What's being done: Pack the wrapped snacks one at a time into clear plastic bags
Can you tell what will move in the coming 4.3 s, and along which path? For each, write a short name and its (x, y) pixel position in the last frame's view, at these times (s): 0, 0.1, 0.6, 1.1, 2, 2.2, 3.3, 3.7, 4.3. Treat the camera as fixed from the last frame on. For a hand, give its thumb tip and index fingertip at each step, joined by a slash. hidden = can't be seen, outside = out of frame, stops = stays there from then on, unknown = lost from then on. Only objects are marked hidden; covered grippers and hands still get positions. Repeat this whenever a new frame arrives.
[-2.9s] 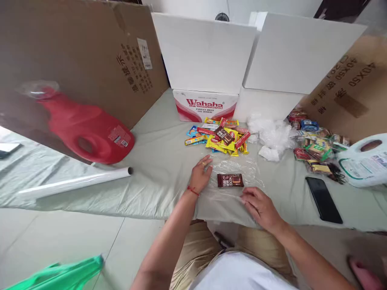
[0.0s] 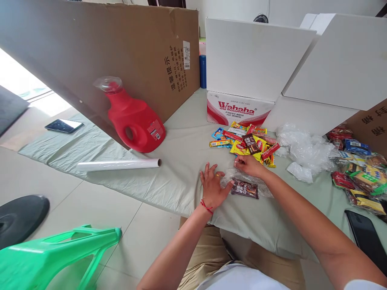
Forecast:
brown chocolate snack packet: (245, 188) (245, 188) (243, 186) (244, 187) (245, 188) (242, 185) (254, 206) outside (374, 207)
clear plastic wrap sheet: (243, 183) (243, 183) (242, 184) (257, 192) (252, 190) (249, 188) (278, 212) outside outside
left hand: (228, 182)/(225, 177) (225, 180)/(224, 180) (224, 177)/(221, 172) (223, 177)/(223, 177) (241, 179)/(243, 172) (243, 181)/(238, 168) (268, 224)/(289, 217) (218, 195)/(218, 189) (222, 197)/(222, 192)
right hand: (234, 165)/(235, 167) (235, 164)/(236, 166) (236, 171)/(234, 172) (232, 192)/(226, 183) (260, 194)/(260, 195) (261, 195)/(259, 194) (287, 213)/(275, 208) outside outside

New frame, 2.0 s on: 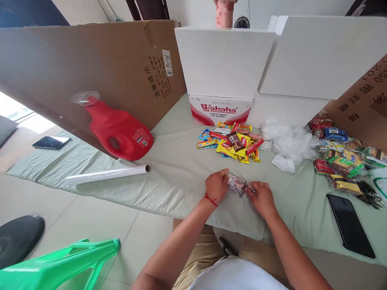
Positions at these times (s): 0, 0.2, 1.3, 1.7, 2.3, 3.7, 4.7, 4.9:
brown chocolate snack packet: (236, 184) (233, 182) (254, 202) outside (362, 188) hidden hidden hidden
clear plastic wrap sheet: (238, 185) (235, 184) (259, 203) outside (367, 188) hidden hidden hidden
left hand: (226, 176)/(229, 170) (229, 178)/(224, 166) (251, 215)/(268, 206) (205, 193)/(205, 188) (209, 195)/(209, 191) stops
right hand: (247, 188)/(247, 189) (247, 189)/(246, 189) (267, 203)/(258, 200) outside (370, 188)/(379, 192) unknown

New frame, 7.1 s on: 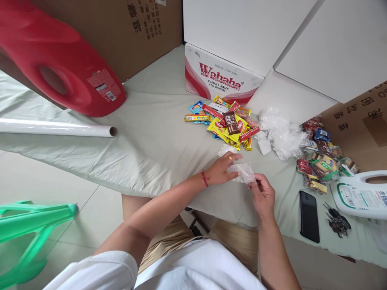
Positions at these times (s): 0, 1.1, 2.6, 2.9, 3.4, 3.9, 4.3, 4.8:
clear plastic wrap sheet: (243, 172) (246, 172) (245, 176) (244, 167) (251, 170) (256, 176) (250, 172) (248, 168)
left hand: (240, 172)/(241, 160) (238, 166)/(240, 166) (242, 164)/(239, 171) (237, 157)/(232, 160) (228, 146)/(223, 151) (232, 153)/(226, 156) (235, 152)/(227, 155) (237, 155)/(232, 158)
right hand: (252, 179)/(249, 178) (257, 169)/(256, 173) (258, 166)/(254, 175) (259, 161)/(256, 170) (282, 174)/(280, 179) (281, 186)/(282, 188) (243, 183)/(246, 178) (249, 168)/(248, 168)

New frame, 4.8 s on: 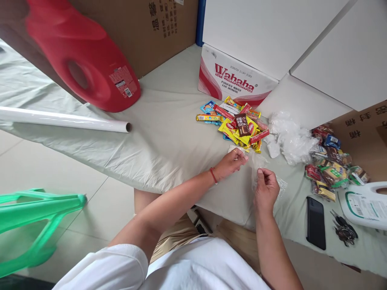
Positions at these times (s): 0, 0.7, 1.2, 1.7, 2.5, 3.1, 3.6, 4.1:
clear plastic wrap sheet: (259, 171) (248, 189) (242, 179) (246, 178) (246, 179) (242, 188) (249, 189) (251, 198)
left hand: (251, 158)/(243, 159) (234, 160)/(230, 164) (219, 152)/(218, 152) (218, 154)/(217, 152) (225, 184)/(227, 186) (227, 186)/(217, 192) (227, 184)/(216, 192) (209, 197)/(215, 198)
right hand: (259, 171)/(258, 171) (266, 182)/(265, 184) (269, 184)/(269, 186) (276, 179)/(275, 181) (274, 177)/(274, 179) (267, 188)/(263, 183) (258, 219)/(250, 217) (277, 230)/(270, 219)

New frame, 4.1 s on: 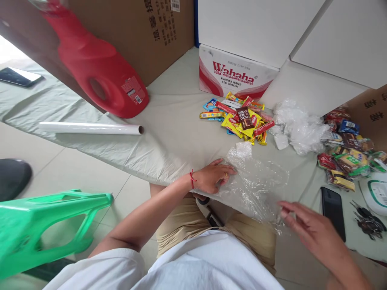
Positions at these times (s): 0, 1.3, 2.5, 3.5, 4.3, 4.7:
clear plastic wrap sheet: (255, 187) (250, 185) (247, 191) (250, 191) (250, 189) (248, 186)
left hand: (215, 188)/(221, 188) (220, 181)/(217, 183) (238, 173)/(241, 168) (243, 182)/(243, 180) (244, 185)/(244, 185) (245, 183)/(245, 183)
right hand: (283, 217)/(276, 206) (220, 210)/(217, 210) (249, 159)/(248, 156) (263, 153)/(263, 155) (240, 156)/(243, 158) (245, 147)/(247, 151)

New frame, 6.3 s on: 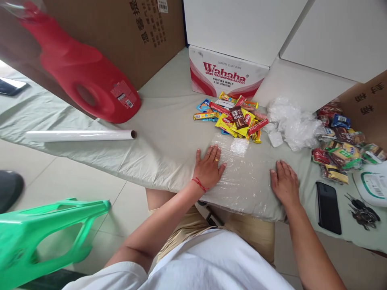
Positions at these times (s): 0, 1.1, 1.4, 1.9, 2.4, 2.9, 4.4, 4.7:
brown chocolate snack packet: (238, 118) (255, 129) (238, 174) (238, 174) (235, 172) stops
yellow wafer packet: (246, 121) (246, 121) (246, 121) (246, 121) (246, 121) (249, 105) (250, 104) (252, 103)
right hand: (274, 171)/(275, 162) (251, 139)/(256, 130) (242, 182)/(241, 169) (241, 181)/(240, 168) (240, 176)/(238, 164) (244, 126)/(240, 123) (252, 104)/(251, 99) (227, 120)/(223, 111)

